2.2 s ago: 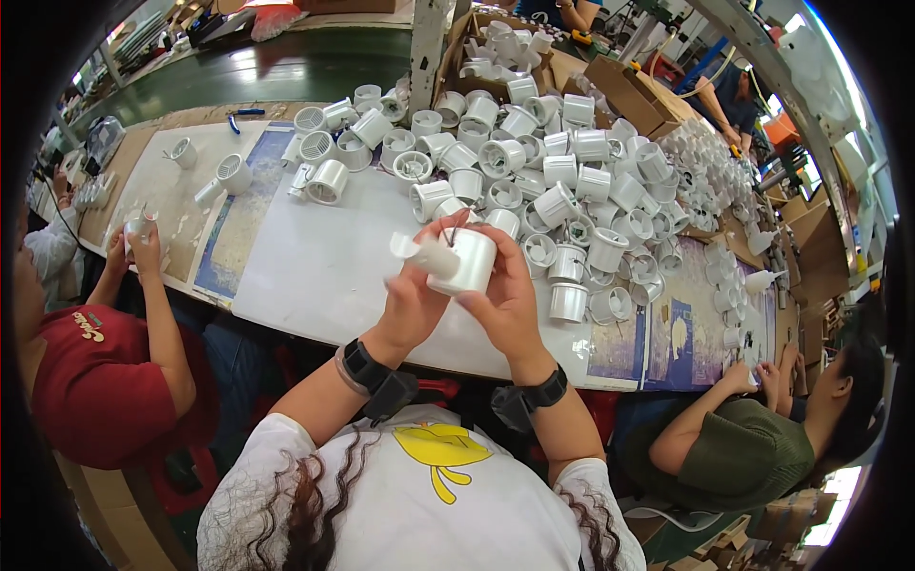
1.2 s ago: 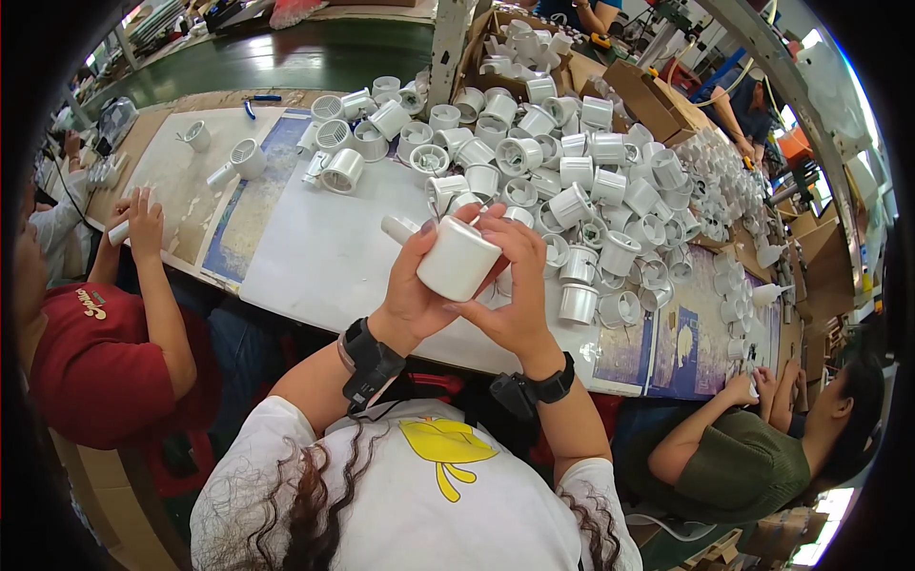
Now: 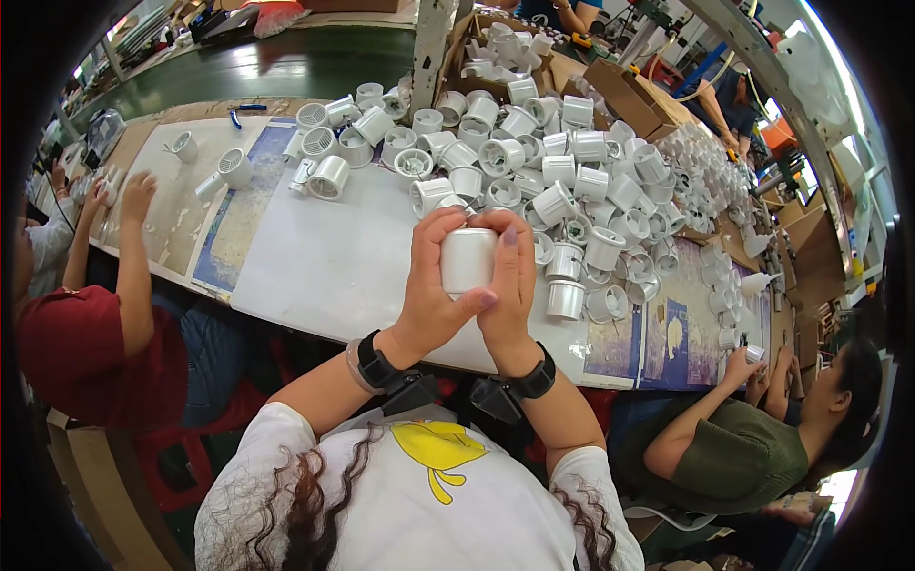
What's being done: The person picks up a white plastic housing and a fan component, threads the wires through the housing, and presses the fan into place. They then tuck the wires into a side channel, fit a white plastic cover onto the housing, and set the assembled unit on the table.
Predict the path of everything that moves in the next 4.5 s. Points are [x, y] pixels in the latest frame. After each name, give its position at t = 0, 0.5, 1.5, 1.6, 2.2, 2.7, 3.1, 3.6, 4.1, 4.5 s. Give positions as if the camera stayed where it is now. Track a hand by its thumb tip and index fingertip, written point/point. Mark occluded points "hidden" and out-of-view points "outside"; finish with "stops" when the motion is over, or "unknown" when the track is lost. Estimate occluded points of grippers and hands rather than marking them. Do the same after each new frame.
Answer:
white handheld fan housing with fan fitted: [469, 263] [454, 273] [419, 310] [415, 308] [237, 216] [214, 205] [208, 219] stops
white fan housing with grille and handle: [316, 147] [316, 147] [316, 147] [316, 147] [316, 147] [316, 147] [316, 148] [318, 215] [316, 259] [304, 239]
white cylindrical fan component with wires: [329, 177] [329, 177] [329, 177] [329, 177] [329, 177] [329, 177] [329, 177] [329, 177] [375, 192] [406, 272]
left hand: [467, 264]/[459, 221] [441, 271]/[449, 222] [393, 271]/[410, 249] [392, 272]/[409, 250] [242, 215]/[224, 206] [237, 198]/[205, 192] [315, 190]/[317, 173] [311, 254]/[314, 251] [293, 278]/[291, 269] [319, 275]/[292, 234]
right hand: [502, 237]/[483, 222] [461, 303]/[479, 241] [423, 334]/[444, 266] [422, 331]/[441, 267] [474, 318]/[475, 282] [490, 333]/[488, 311] [492, 352]/[488, 335] [441, 335]/[434, 317] [374, 210]/[364, 182] [409, 288]/[406, 253]

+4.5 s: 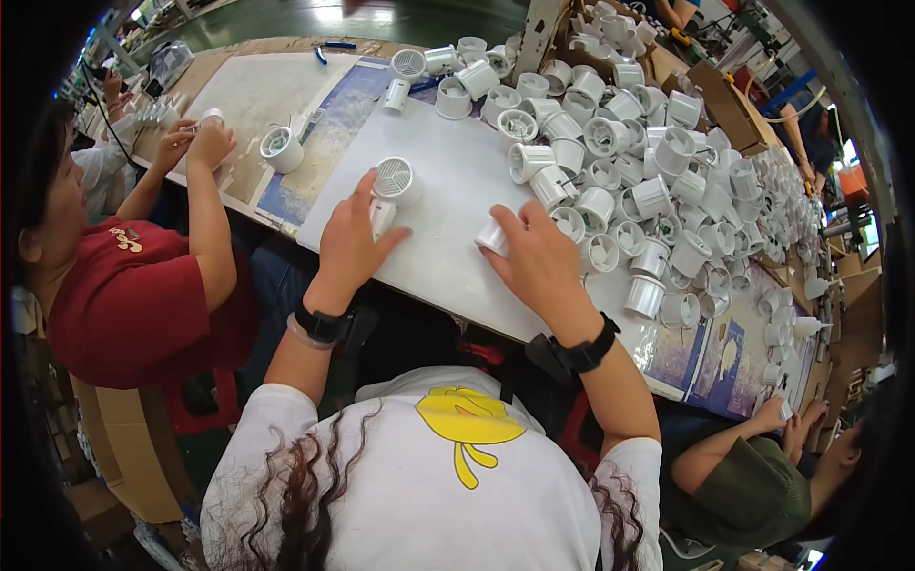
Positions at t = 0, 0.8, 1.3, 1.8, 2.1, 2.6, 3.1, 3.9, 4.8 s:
white fan housing with grille and handle: [393, 183] [394, 247] [468, 221] [567, 246] [569, 255] [424, 215] [472, 232] [521, 238] [498, 231]
white cylindrical fan component with wires: [496, 236] [520, 254] [515, 246] [516, 244] [516, 243] [517, 242] [578, 223] [589, 254] [559, 263]
left hand: [397, 223]/[374, 176] [353, 270]/[368, 218] [411, 246]/[439, 208] [490, 249]/[515, 224] [509, 240]/[520, 215] [422, 217]/[401, 198] [402, 182]/[494, 187] [457, 192]/[549, 221] [440, 205]/[486, 213]
right hand: [492, 253]/[497, 216] [509, 268]/[523, 230] [515, 261]/[535, 221] [527, 293]/[554, 244] [524, 298]/[538, 257] [521, 248]/[524, 211] [578, 242]/[563, 211] [568, 286]/[558, 265] [535, 283]/[534, 277]

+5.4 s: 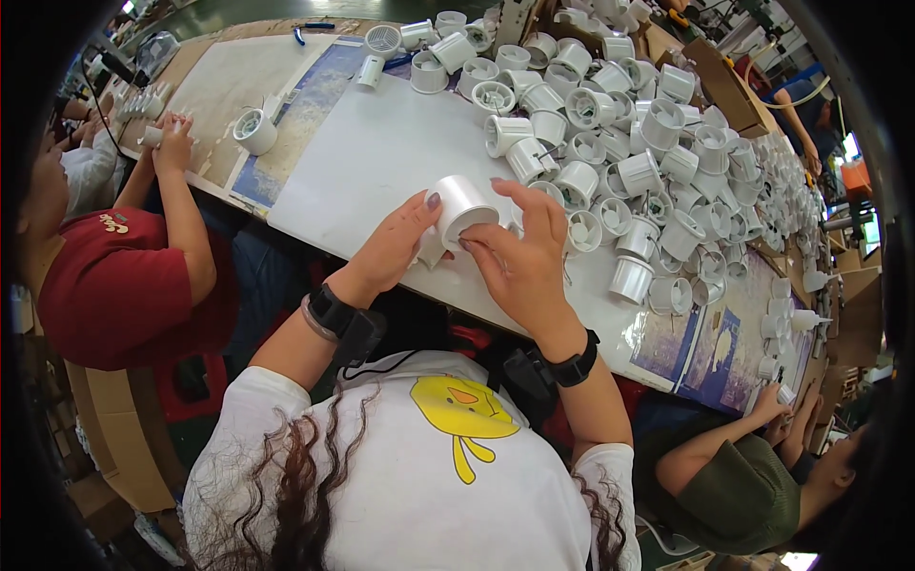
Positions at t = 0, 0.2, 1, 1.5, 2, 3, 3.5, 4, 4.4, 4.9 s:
white fan housing with grille and handle: [463, 211] [466, 214] [482, 204] [474, 196] [482, 200] [484, 197] [478, 209] [479, 215] [487, 211] [499, 200]
left hand: [432, 192]/[461, 200] [437, 195]/[463, 201] [455, 208]/[470, 183] [453, 219]/[458, 178] [459, 227]/[467, 185] [462, 229]/[471, 179] [457, 237]/[470, 190] [462, 239]/[475, 208] [468, 234]/[475, 203] [475, 229]/[482, 192]
right hand: [480, 243]/[480, 238] [476, 245]/[473, 237] [488, 240]/[483, 227] [504, 237]/[508, 220] [505, 226]/[504, 222] [499, 233]/[495, 229] [495, 238]/[486, 234] [491, 245]/[487, 240] [494, 249]/[483, 235] [503, 245]/[489, 229]

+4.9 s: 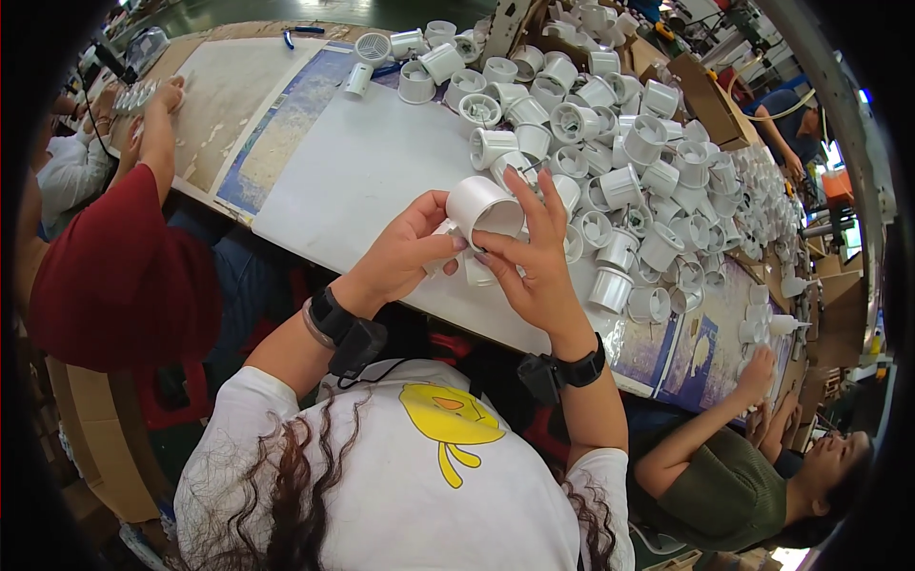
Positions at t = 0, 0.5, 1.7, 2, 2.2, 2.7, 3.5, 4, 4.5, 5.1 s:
white fan housing with grille and handle: [483, 213] [511, 211] [463, 229] [425, 227] [422, 229] [420, 232] [435, 247] [472, 249] [530, 248] [535, 235]
white cylindrical fan component with wires: [480, 270] [480, 270] [478, 224] [452, 220] [439, 214] [433, 212] [438, 235] [491, 232] [559, 236] [562, 223]
left hand: [459, 242]/[466, 205] [480, 238]/[490, 197] [454, 241]/[470, 223] [427, 235]/[426, 205] [431, 240]/[423, 218] [418, 237]/[417, 228] [414, 270]/[404, 258] [434, 271]/[438, 258] [526, 207]/[543, 198] [533, 210]/[539, 178]
right hand: [486, 258]/[473, 242] [510, 255]/[504, 247] [487, 245]/[467, 187] [471, 236]/[451, 185] [460, 230]/[437, 183] [460, 228]/[421, 190] [451, 253]/[430, 197] [500, 273]/[473, 199] [555, 264]/[524, 202] [570, 253]/[552, 202]

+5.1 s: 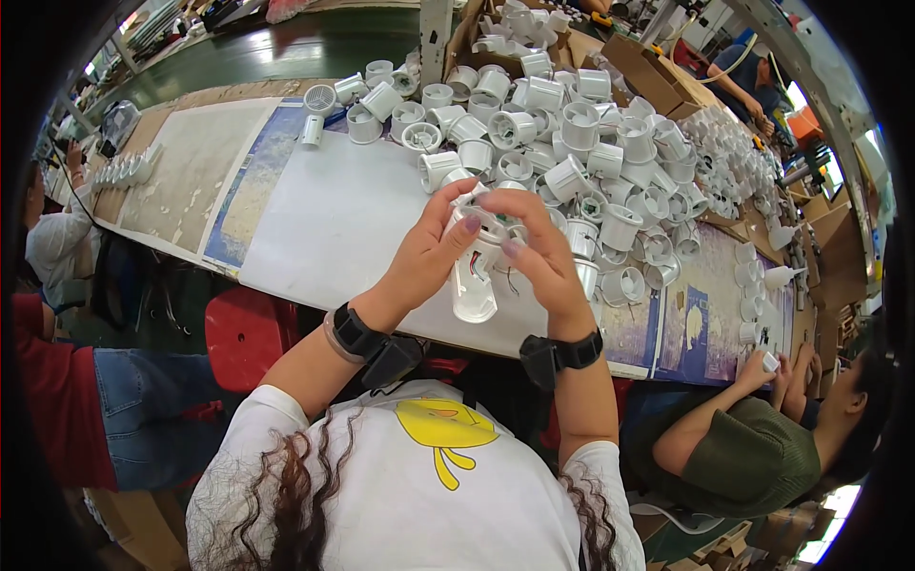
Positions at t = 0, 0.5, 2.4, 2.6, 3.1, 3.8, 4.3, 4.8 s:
white fan housing with grille and handle: [479, 240] [463, 240] [450, 234] [447, 233] [447, 233] [452, 259] [452, 255] [450, 268]
white cylindrical fan component with wires: [486, 221] [468, 217] [454, 215] [451, 212] [451, 213] hidden hidden hidden
left hand: [472, 217]/[478, 187] [458, 212]/[466, 199] [449, 202]/[451, 199] [455, 207]/[447, 195] [458, 215]/[445, 197] [462, 287]/[473, 229] [462, 281]/[468, 228] [457, 296]/[470, 241]
right hand: [511, 249]/[484, 206] [489, 280]/[487, 253] [485, 241]/[479, 235] [483, 253]/[480, 245] [478, 245]/[479, 239] [494, 257]/[496, 249] [493, 264]/[500, 259] [492, 245]/[496, 241]

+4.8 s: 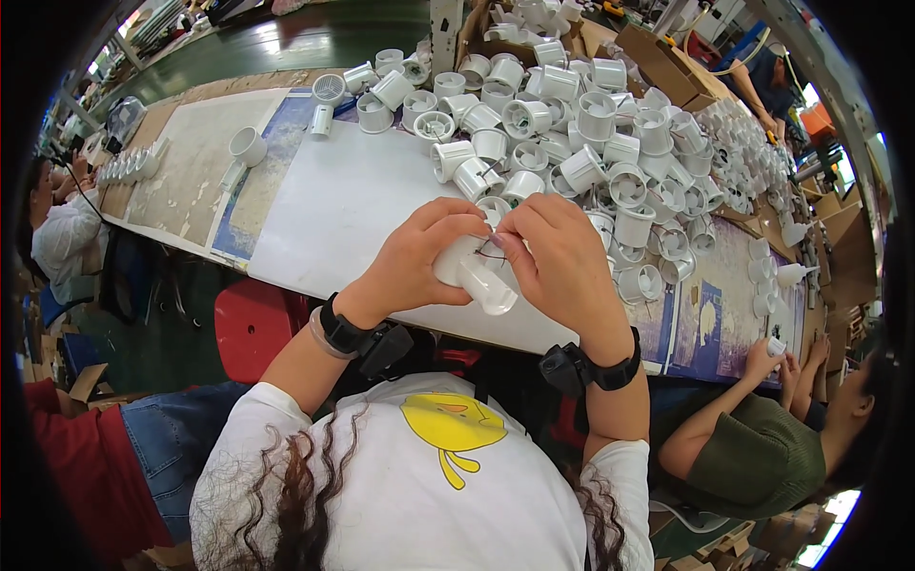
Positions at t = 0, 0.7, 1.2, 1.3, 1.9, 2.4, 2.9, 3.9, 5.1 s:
white fan housing with grille and handle: [465, 260] [462, 270] [460, 265] [461, 265] [466, 278] [471, 278] [463, 271] [470, 274] [469, 266]
left hand: [471, 289]/[485, 233] [481, 306]/[484, 240] [477, 299]/[481, 229] [477, 298]/[481, 228] [481, 322]/[496, 234] [489, 311]/[495, 242] [483, 308]/[485, 235] stops
right hand: [508, 237]/[513, 233] [504, 241]/[499, 230] [490, 270]/[487, 254] [488, 272]/[487, 261] [495, 260]/[490, 246] [493, 259]/[493, 255] [503, 263]/[499, 249] [482, 264]/[473, 244] [490, 237]/[483, 229]

